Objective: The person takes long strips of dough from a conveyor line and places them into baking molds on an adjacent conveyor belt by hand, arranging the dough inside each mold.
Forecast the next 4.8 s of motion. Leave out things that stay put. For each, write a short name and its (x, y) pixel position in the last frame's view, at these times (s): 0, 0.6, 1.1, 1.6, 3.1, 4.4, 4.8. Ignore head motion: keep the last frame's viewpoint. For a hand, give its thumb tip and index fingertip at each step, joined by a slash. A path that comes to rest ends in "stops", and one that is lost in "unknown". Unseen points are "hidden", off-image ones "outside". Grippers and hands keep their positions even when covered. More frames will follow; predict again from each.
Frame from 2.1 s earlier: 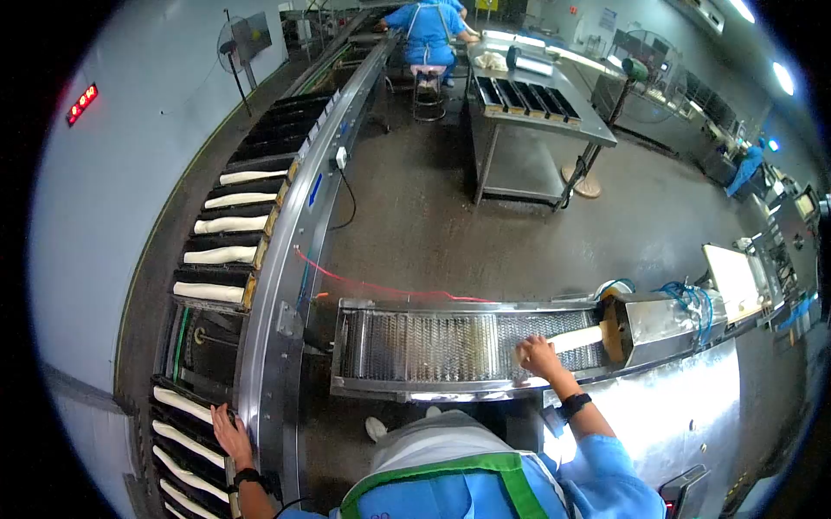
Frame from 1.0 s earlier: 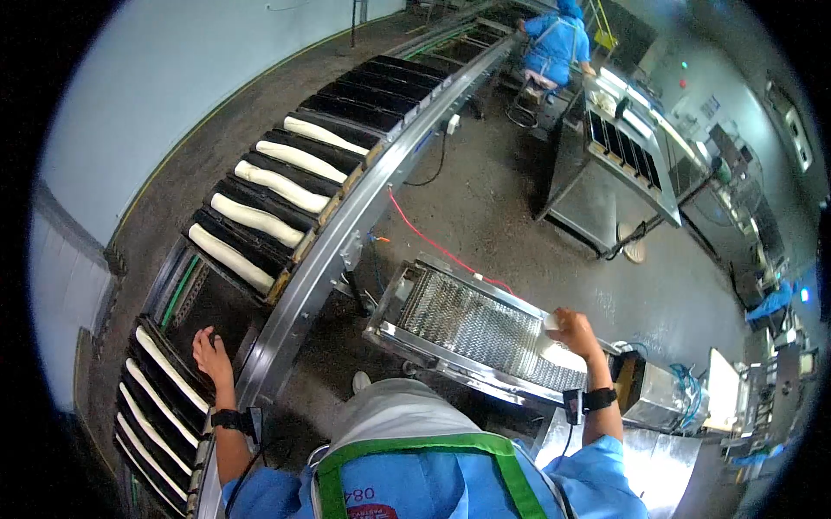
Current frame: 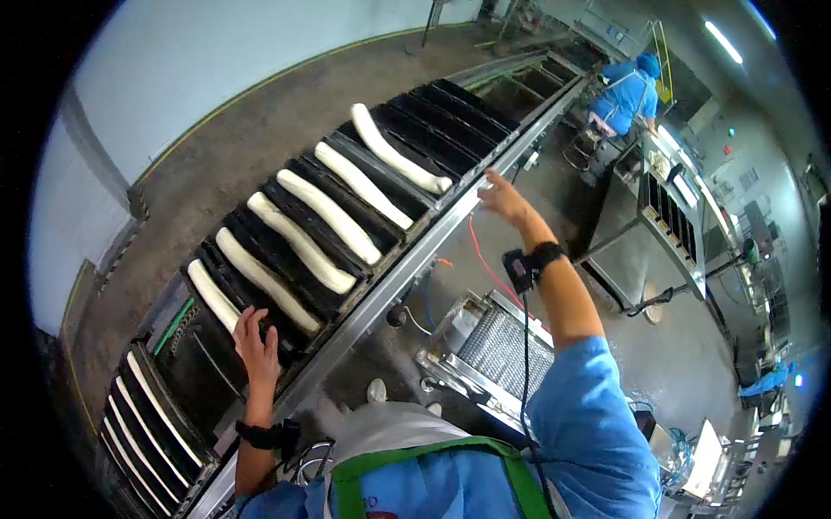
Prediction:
long white dough strip: (393, 156) (371, 174) (360, 190) (366, 182) (329, 194) stops
long white dough strip: hidden hidden hidden (576, 347) (355, 177) stops
black five-slot baking mold: (431, 136) (431, 136) (431, 136) (432, 154) (417, 157) (410, 148) (422, 158)
left hand: (269, 331)/(261, 315) (382, 191)/(381, 185) (382, 213)/(365, 199) (393, 206)/(389, 212) (409, 206)/(403, 211) (407, 203)/(401, 207) (397, 204)/(394, 204)
right hand: (479, 196)/(484, 175) (572, 338)/(567, 335) (573, 332)/(574, 322) (559, 354)/(564, 335) (546, 343)/(555, 329) (477, 191)/(484, 183) (541, 335)/(550, 322)

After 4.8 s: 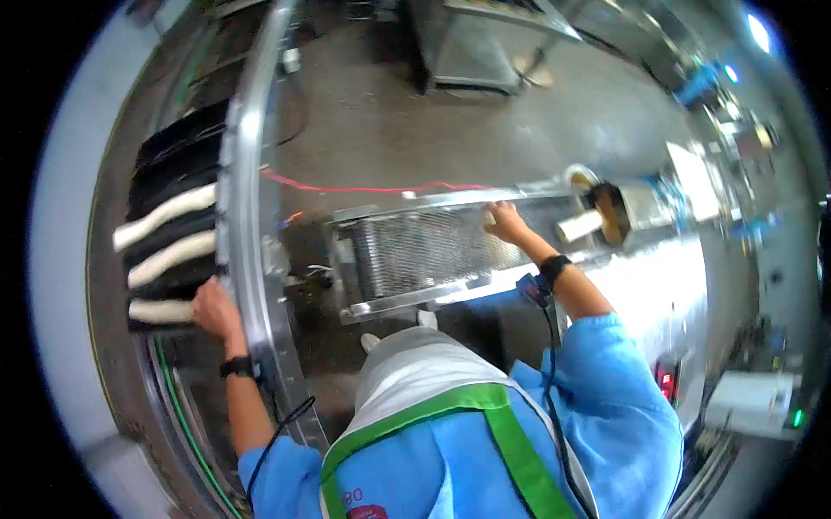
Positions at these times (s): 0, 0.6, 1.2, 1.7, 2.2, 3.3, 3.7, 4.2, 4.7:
long white dough strip: (164, 214) (164, 214) (153, 282) (139, 289) (146, 310) (135, 316) stops
long white dough strip: (582, 224) (572, 223) (302, 133) (140, 250) stops
long white dough strip: hidden hidden hidden hidden (591, 204) (349, 26) (112, 322) stops
black five-slot baking mold: (177, 214) (167, 235) (160, 287) (150, 289) (166, 305) (169, 299) (170, 305) (144, 434) (144, 434)
left hand: (213, 282)/(212, 283) (215, 305)/(213, 310) (174, 280)/(172, 273) (197, 267)/(184, 269) (210, 273)/(202, 284) (202, 265)/(195, 277) (199, 274)/(190, 285) (191, 264)/(176, 266) (265, 159)/(244, 146)
right hand: (486, 230)/(481, 208) (542, 238)/(530, 217) outside (240, 216)/(240, 212) (503, 202)/(497, 178) outside (227, 153)/(222, 140) (521, 171)/(521, 168) (573, 180)/(572, 177)

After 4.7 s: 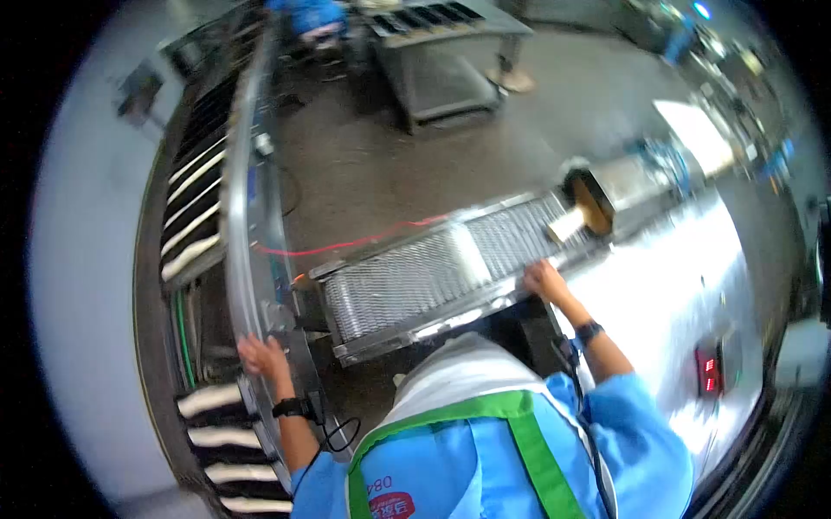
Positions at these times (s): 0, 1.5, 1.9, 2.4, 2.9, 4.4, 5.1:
long white dough strip: (567, 224) (489, 216) (445, 211) (338, 107) (182, 137) (168, 243) (169, 238)
long white dough strip: hidden hidden hidden hidden hidden (219, 118) (184, 211)
black five-slot baking mold: (210, 114) (210, 114) (210, 114) (210, 114) (210, 114) (191, 193) (191, 197)
left hand: (268, 340)/(249, 334) (245, 305)/(217, 292) (229, 271)/(209, 258) (226, 284)/(209, 270) (215, 287)/(194, 276) (214, 221)/(203, 219) (214, 227)/(204, 226)
right hand: (525, 281)/(526, 274) (471, 245)/(460, 218) (425, 238)/(413, 222) (353, 87)/(354, 73) (209, 113)/(218, 106) (260, 58)/(268, 46) (385, 190)/(377, 171)

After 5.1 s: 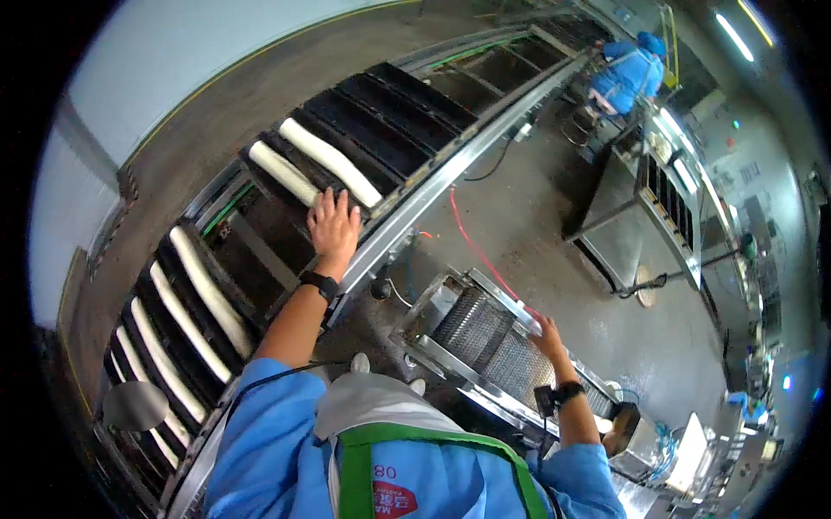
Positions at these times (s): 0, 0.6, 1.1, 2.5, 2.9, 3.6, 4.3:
long white dough strip: (602, 424) (591, 413) (639, 329) (358, 135) stops
long white dough strip: hidden hidden hidden (604, 424) (603, 418) (463, 111) (388, 110)
black five-slot baking mold: (360, 141) (388, 134) (374, 137) (392, 144) (381, 152) (334, 144) (379, 147)
left hand: (355, 210)/(343, 192) (368, 194)/(356, 180) (365, 199)/(353, 185) (356, 208)/(344, 194) (345, 216)/(334, 200) (330, 227)/(319, 212) (332, 225)/(323, 210)
right hand: (525, 338)/(534, 316) (564, 408)/(568, 397) (694, 319)/(700, 307) (578, 428)/(583, 414) (589, 398)/(593, 392) (554, 130)/(560, 120) (567, 372)/(579, 357)

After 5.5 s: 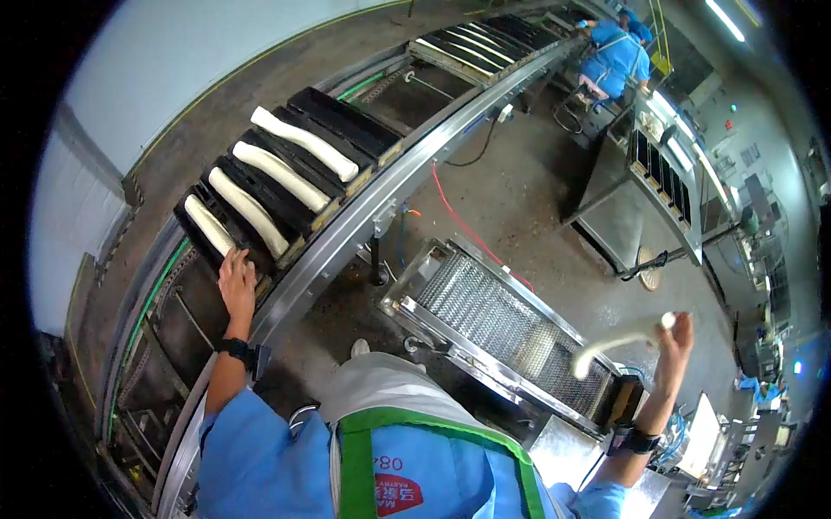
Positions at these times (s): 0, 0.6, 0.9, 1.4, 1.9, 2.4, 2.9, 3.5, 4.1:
long white dough strip: (282, 175) (282, 175) (204, 227) (148, 307) stops
long white dough strip: (308, 141) (308, 141) (308, 141) (212, 230) (165, 275) stops
long white dough strip: (618, 337) (222, 172) (222, 172) (222, 172) (180, 245) (138, 349) stops
long white dough strip: hidden hidden hidden hidden hidden (586, 392) (592, 385) (589, 375) (570, 343)
black five-slot baking mold: (286, 180) (212, 221) (164, 308) stops
left hand: (250, 263)/(244, 252) (214, 293)/(205, 280) (254, 225)/(252, 211) (235, 245)/(234, 241) (235, 245)/(237, 246) (222, 292)/(212, 292) (279, 245)/(276, 232) (355, 218)/(347, 180) (313, 263)/(307, 221)
right hand: (660, 325)/(668, 315) (349, 201)/(352, 167) (406, 246)/(405, 234) (479, 296)/(477, 291) (450, 292)/(446, 286) (484, 317)/(483, 303) (543, 371)/(558, 359) (520, 366)/(527, 347) (561, 313)/(572, 296)

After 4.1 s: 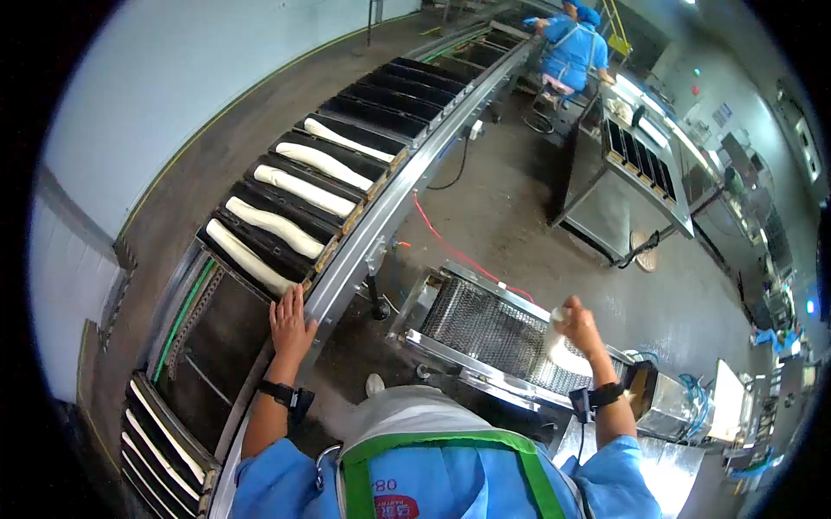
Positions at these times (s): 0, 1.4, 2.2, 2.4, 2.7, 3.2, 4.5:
long white dough strip: (566, 353) (372, 123) (341, 141) (346, 149) stops
long white dough strip: hidden (598, 334) (590, 239) (558, 122) (446, 90) (394, 125) (394, 125)
long white dough strip: hidden hidden hidden hidden hidden (605, 275) (424, 108)
black five-slot baking mold: (396, 99) (396, 99) (407, 101) (409, 100) (407, 108) (415, 112) (409, 121)
left hand: (310, 321)/(296, 284) (393, 160)/(391, 145) (401, 145)/(393, 143) (405, 146)/(397, 145) (407, 151)/(399, 150) (406, 152)/(399, 152) (403, 160)/(398, 159)
right hand: (555, 324)/(563, 305) (580, 328)/(584, 309) (580, 222)/(586, 203) (595, 120)/(604, 111) (479, 79)/(488, 78) (540, 233)/(541, 220) (463, 113)/(468, 115)

